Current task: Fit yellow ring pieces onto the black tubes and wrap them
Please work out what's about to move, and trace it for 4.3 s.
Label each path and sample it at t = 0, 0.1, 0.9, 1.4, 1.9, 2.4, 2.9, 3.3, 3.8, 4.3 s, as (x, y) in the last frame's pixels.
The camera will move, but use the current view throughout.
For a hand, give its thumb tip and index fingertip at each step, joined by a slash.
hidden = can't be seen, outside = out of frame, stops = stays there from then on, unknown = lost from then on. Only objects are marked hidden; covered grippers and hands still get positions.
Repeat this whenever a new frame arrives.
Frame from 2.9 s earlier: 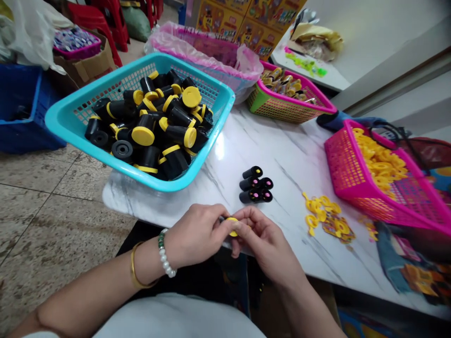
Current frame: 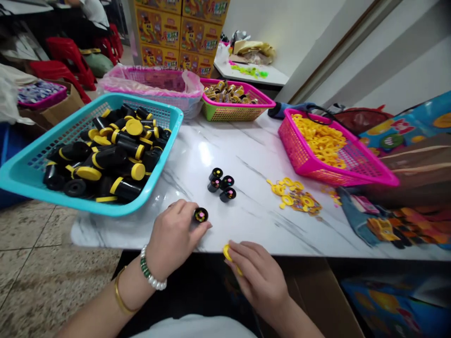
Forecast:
black tube with pink centre: (200, 216) (202, 218) (201, 229) (200, 229) (199, 233) (200, 232) (203, 232) (201, 237) (184, 243) hidden
yellow ring piece with cap: (230, 255) (229, 251) (207, 228) (207, 228) (206, 230) (205, 227) (207, 226) (206, 233) (191, 235) hidden
left hand: (206, 223)/(200, 213) (206, 226)/(204, 215) (210, 233)/(204, 233) (203, 220)/(207, 242) (205, 224)/(208, 241) (209, 236)/(209, 225) (207, 235)/(208, 232) (207, 238)/(210, 242) (191, 243)/(188, 229) (191, 212)/(186, 189)
right hand: (230, 263)/(223, 253) (227, 254)/(220, 252) (203, 221)/(211, 224) (203, 218)/(213, 226) (205, 219)/(212, 225) (204, 218)/(210, 223) (203, 230)/(208, 222) (202, 227)/(206, 221) (243, 214)/(239, 208) (268, 214)/(273, 208)

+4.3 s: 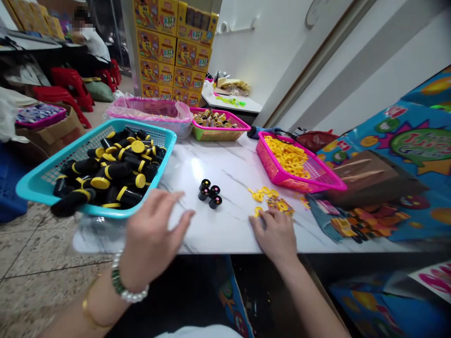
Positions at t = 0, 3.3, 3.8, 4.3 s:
black tube with pink centre: hidden (88, 310) (62, 306) (152, 302)
yellow ring piece with cap: hidden (89, 305) (63, 296) (158, 294)
yellow ring piece with cap: (259, 212) hidden hidden (237, 207)
left hand: (186, 208)/(182, 190) (89, 300)/(91, 303) (64, 295)/(72, 287) (163, 302)/(162, 279)

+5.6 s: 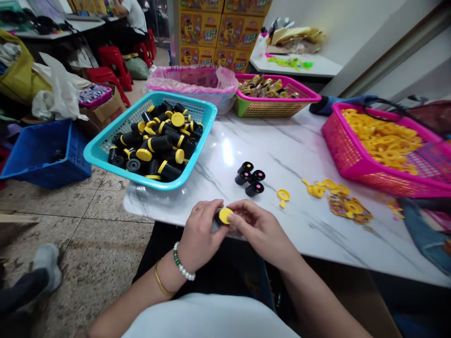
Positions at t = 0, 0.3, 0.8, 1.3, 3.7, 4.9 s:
yellow ring piece with cap: (226, 216) (225, 216) (217, 211) (221, 217) hidden (221, 216)
left hand: (226, 224)/(225, 205) (220, 212)/(226, 212) (218, 220)/(226, 207) (225, 220)/(226, 216) unknown
right hand: (229, 213)/(229, 212) (220, 211)/(220, 214) (215, 210)/(215, 211) (222, 218)/(222, 214) unknown

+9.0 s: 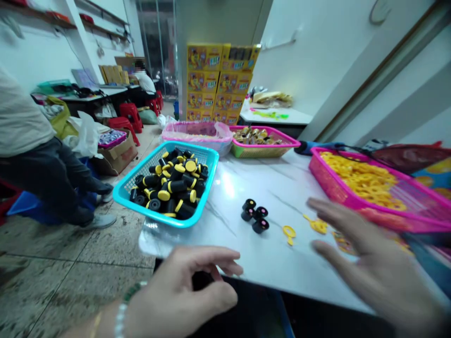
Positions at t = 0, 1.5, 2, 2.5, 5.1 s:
black tube with pink centre: (248, 214) (221, 250) (221, 246) (221, 243) hidden
yellow ring piece with cap: (289, 234) (232, 248) (231, 243) (231, 240) hidden
left hand: (235, 285)/(237, 255) (228, 255)/(233, 250) unknown
right hand: (319, 240)/(318, 215) (227, 237)/(228, 246) unknown

